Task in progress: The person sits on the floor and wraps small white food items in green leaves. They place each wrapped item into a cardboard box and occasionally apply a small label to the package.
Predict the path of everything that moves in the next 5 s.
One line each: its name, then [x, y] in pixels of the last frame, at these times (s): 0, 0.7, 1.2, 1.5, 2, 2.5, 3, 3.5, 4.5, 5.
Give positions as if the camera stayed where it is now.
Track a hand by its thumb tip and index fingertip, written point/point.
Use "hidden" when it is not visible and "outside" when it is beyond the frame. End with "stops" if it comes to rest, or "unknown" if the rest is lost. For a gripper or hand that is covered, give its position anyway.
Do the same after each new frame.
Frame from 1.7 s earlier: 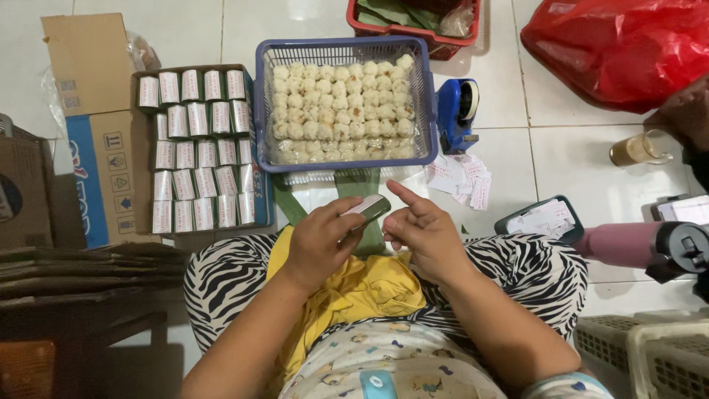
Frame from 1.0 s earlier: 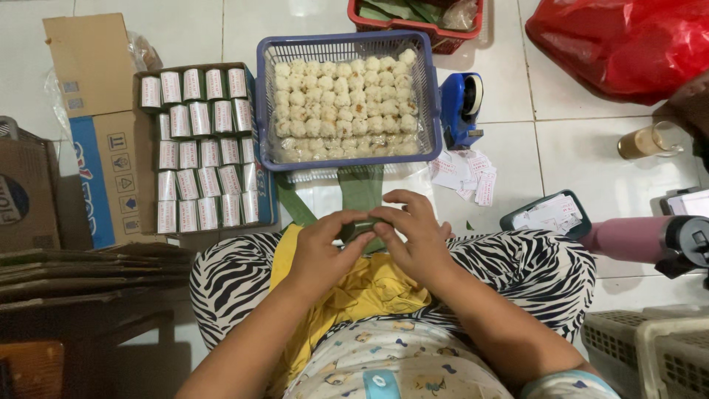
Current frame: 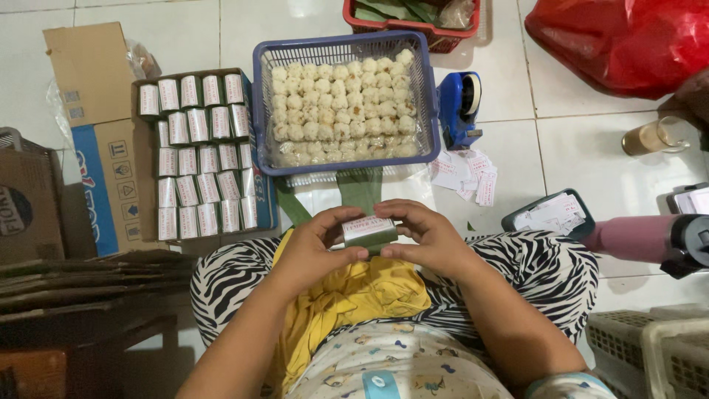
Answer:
labelled leaf-wrapped packet: [369, 232] [154, 138] stops
clear plastic sheet: hidden hidden hidden hidden hidden hidden [404, 214] [398, 223] [429, 127] [425, 124]
left hand: [364, 256]/[363, 214] [178, 141]/[150, 136] [160, 135]/[152, 137] [155, 144]/[153, 142] [364, 200]/[363, 192] [342, 207]/[347, 204] [312, 197]/[294, 203] [377, 205]/[380, 216] [382, 214]/[385, 217] [387, 216]/[389, 218]
right hand: [388, 253]/[379, 213] [378, 228]/[373, 195] [372, 222]/[368, 199] [422, 202]/[428, 180] [426, 189]/[436, 184] [380, 233]/[382, 216] [412, 190]/[420, 191] [405, 198]/[393, 202] [407, 134]/[403, 130] [399, 144]/[401, 136]

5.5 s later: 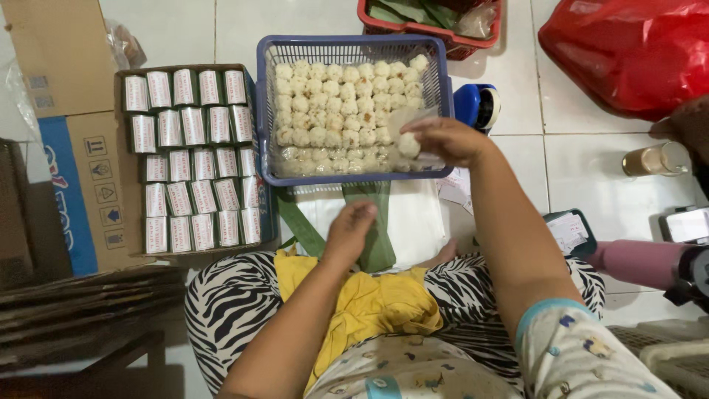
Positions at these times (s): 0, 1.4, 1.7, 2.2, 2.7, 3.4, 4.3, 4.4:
clear plastic sheet: [414, 135] [367, 236] [370, 239] [391, 253] [397, 255] [371, 243] [405, 198] [407, 199]
white rice ball: [409, 144] [365, 233] [372, 236] [391, 264] [390, 261] [371, 245] [407, 198] [407, 199]
green banana leaf wrapper: [374, 226] [374, 226] [374, 226] [374, 226] [374, 226] [374, 226] [354, 225] [352, 225]
left hand: [374, 210]/[374, 204] [340, 217]/[362, 197] [346, 218]/[372, 201] [391, 277]/[397, 244] [394, 261]/[393, 247] [357, 234]/[370, 222] [346, 210]/[327, 207] [342, 208]/[327, 208]
right hand: [410, 135]/[398, 133] [415, 278]/[405, 237] [402, 294]/[392, 282] [402, 250]/[403, 244] [404, 249]/[405, 220] [395, 270]/[391, 246] [412, 202]/[409, 189] [411, 203]/[410, 190]

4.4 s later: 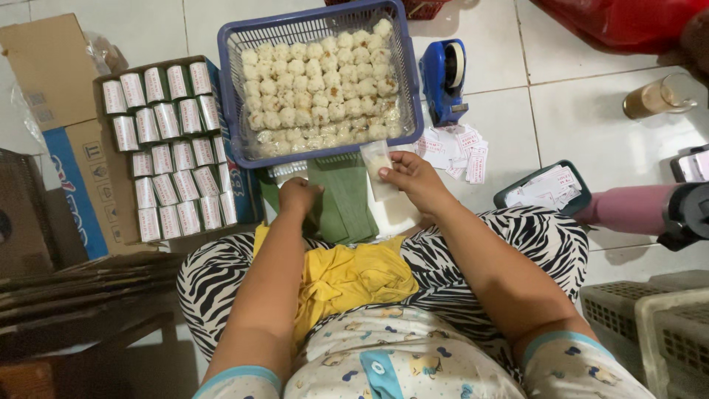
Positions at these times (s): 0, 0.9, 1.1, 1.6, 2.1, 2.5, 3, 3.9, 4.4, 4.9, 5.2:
clear plastic sheet: [379, 168] [356, 183] [347, 189] [349, 193] [351, 205] [349, 207] [355, 218] hidden hidden hidden hidden
white rice ball: [379, 168] [358, 185] [348, 190] [351, 191] [351, 206] [351, 212] [356, 225] hidden hidden hidden hidden
green banana leaf wrapper: [329, 201] [333, 190] [343, 199] [353, 207] [351, 227] [349, 237] [354, 244] [361, 217] [359, 224] [339, 214] [339, 212]
left hand: [326, 186]/[313, 187] [316, 187]/[321, 182] [320, 191]/[330, 180] [351, 197]/[352, 186] [341, 193]/[350, 187] [344, 203]/[351, 197] [350, 209]/[358, 201] [359, 214]/[366, 206] [357, 218]/[361, 206] [329, 202]/[336, 190] [334, 217]/[337, 192]
right hand: [382, 172]/[383, 160] [364, 190]/[362, 170] [355, 197]/[352, 177] [361, 198]/[359, 180] [380, 205]/[354, 193] [368, 234]/[335, 235] [374, 244]/[341, 244] [377, 215]/[376, 204] [372, 215]/[368, 181] [361, 240]/[341, 216] [359, 226]/[356, 197]

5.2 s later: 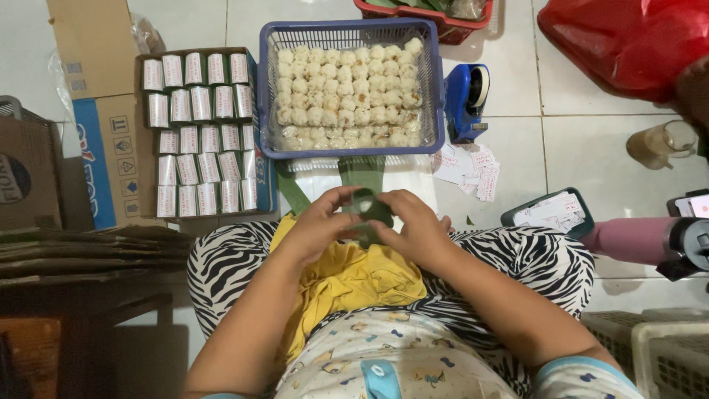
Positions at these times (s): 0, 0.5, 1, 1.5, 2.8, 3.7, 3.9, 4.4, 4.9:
green banana leaf wrapper: [367, 207] [376, 208] [383, 199] [380, 202] [373, 208] stops
left hand: [355, 215]/[358, 193] [339, 205]/[339, 194] [322, 186]/[292, 173] [312, 183]/[307, 183] [373, 209]/[365, 189] [363, 204]/[351, 183] stops
right hand: [379, 226]/[379, 197] [385, 208]/[380, 201] [392, 200]/[388, 193] [390, 199]/[383, 197] [385, 209]/[375, 201] [450, 181]/[449, 174] [451, 179]/[450, 177] [452, 178]/[449, 174] [451, 179]/[448, 169]

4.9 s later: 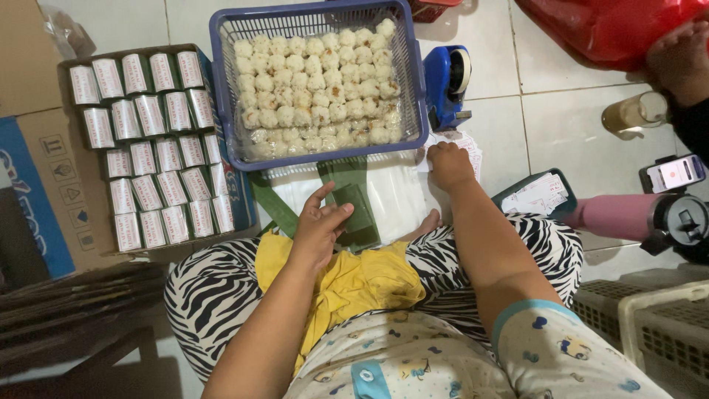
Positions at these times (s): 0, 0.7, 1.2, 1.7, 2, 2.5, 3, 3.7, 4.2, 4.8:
green banana leaf wrapper: [353, 207] [354, 209] [355, 209] [355, 210] [352, 208] [358, 211] [358, 213] [359, 214] [362, 228] [367, 224]
white label with red print: hidden hidden hidden hidden [419, 170] [378, 204] [366, 212] [362, 215] [365, 231] [365, 225]
left hand: [348, 208]/[333, 185] [350, 210]/[335, 186] [350, 210]/[335, 186] [351, 210]/[335, 187] [348, 208]/[334, 182] [354, 212]/[340, 184] [359, 214]/[334, 182] [360, 214]/[336, 182] [360, 228]/[356, 207] [363, 223]/[356, 201]
right hand: [433, 166]/[430, 156] [427, 166]/[429, 158] [427, 166]/[429, 159] [428, 162]/[429, 154] [432, 175]/[431, 171] [386, 201]/[388, 201] [372, 213]/[376, 208] [373, 217]/[376, 209] [388, 213]/[376, 196] [374, 227]/[372, 203]

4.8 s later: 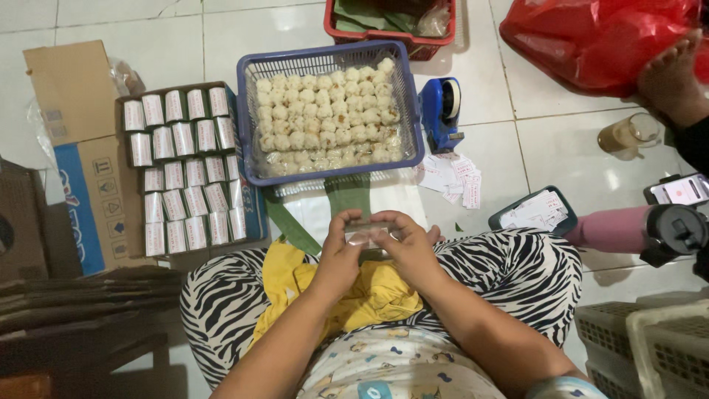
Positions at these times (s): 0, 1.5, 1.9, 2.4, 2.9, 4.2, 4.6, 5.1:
green banana leaf wrapper: [368, 235] [357, 235] [365, 232] [356, 225] [356, 216] [363, 222] [363, 232] [366, 232]
white label with red print: [366, 236] hidden hidden hidden hidden [361, 215] [363, 221] [364, 227]
left hand: [363, 234]/[358, 214] [365, 243]/[361, 225] [362, 237]/[357, 221] [351, 229]/[342, 207] [353, 222]/[344, 198] [357, 240]/[361, 231] [360, 245]/[355, 227] [364, 252]/[351, 220]
right hand: [374, 238]/[373, 217] [376, 260]/[372, 220] [456, 122]/[462, 122] [455, 134]/[455, 135] [439, 174]/[449, 169] [377, 227]/[385, 196] [372, 245]/[367, 209] [379, 246]/[368, 216]

